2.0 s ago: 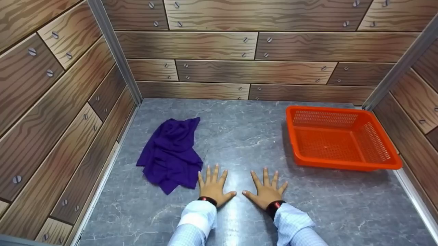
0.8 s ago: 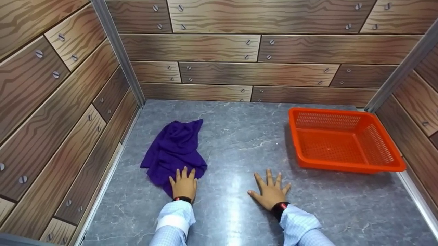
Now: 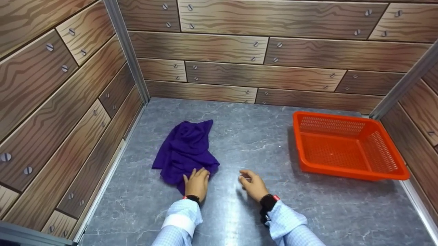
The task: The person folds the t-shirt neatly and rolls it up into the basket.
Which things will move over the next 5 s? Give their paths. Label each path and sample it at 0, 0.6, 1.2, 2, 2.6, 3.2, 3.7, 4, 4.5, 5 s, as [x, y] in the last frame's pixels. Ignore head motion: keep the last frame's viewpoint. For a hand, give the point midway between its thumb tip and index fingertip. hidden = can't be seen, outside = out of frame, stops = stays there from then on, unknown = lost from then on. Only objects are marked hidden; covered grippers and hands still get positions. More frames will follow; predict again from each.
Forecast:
purple t-shirt: [186, 154] [198, 160] [203, 162] [219, 164] [216, 168] [215, 170] [213, 171] [215, 173] stops
left hand: [216, 177] [233, 178] [217, 174] [189, 172] [173, 159] [212, 173] [213, 181] unknown
right hand: [245, 176] [233, 177] [244, 172] [277, 165] [288, 176] [264, 171] [262, 178] [270, 170] [281, 180] [265, 171]

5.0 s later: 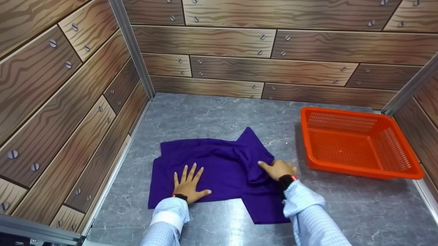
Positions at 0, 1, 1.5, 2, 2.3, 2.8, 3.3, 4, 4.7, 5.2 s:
purple t-shirt: [220, 172] [224, 174] [224, 173] [224, 173] [224, 174] [229, 175] stops
right hand: [272, 168] [283, 143] [258, 170] [274, 174] [273, 176] [265, 195] [267, 169] [262, 170] [268, 178] [276, 156]

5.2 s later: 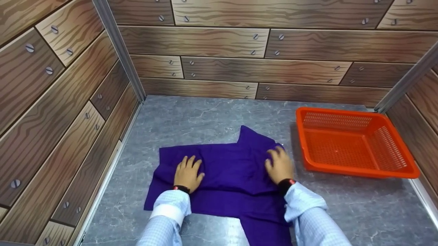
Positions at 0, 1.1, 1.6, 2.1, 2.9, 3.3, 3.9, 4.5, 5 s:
purple t-shirt: [224, 180] [223, 182] [222, 183] [222, 183] [226, 181] [226, 181] [229, 173] [230, 168] [230, 168]
left hand: [209, 169] [210, 171] [210, 172] [210, 172] [209, 173] [206, 174] [208, 167] [212, 167] [219, 180]
right hand: [273, 158] [256, 170] [244, 168] [242, 176] [256, 165] [254, 175] [260, 166] [258, 163] [244, 169]

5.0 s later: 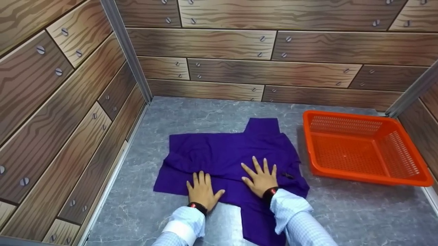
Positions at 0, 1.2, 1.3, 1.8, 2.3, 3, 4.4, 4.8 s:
purple t-shirt: [234, 171] [233, 173] [233, 173] [234, 173] [234, 167] [236, 164] [237, 161] [237, 161]
left hand: [223, 183] [214, 164] [214, 164] [222, 170] [224, 172] [229, 189] [198, 187] [185, 196]
right hand: [249, 172] [241, 191] [241, 193] [256, 187] [265, 177] [269, 192] [289, 203] [296, 224]

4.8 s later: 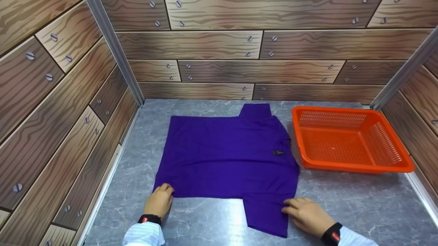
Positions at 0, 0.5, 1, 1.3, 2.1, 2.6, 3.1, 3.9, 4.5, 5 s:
purple t-shirt: [231, 158] [231, 158] [230, 161] [229, 162] [229, 149] [228, 149] [229, 150] [230, 162] [231, 168] [230, 169]
left hand: [181, 195] [173, 192] [169, 197] [169, 195] [172, 164] [187, 167] [193, 171] [193, 185] [195, 183] [204, 177]
right hand: [289, 215] [284, 228] [284, 226] [285, 215] [280, 136] [270, 146] [267, 171] [271, 184] [272, 181] [272, 173]

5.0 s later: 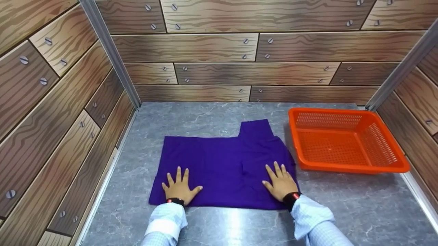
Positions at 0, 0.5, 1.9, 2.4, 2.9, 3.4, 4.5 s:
purple t-shirt: [228, 172] [229, 182] [229, 183] [229, 183] [228, 182] [227, 181] [227, 194]
left hand: [202, 180] [203, 190] [174, 160] [177, 160] [178, 159] [173, 158] [161, 177]
right hand: [270, 175] [274, 186] [287, 153] [282, 162] [281, 157] [280, 151] [292, 180]

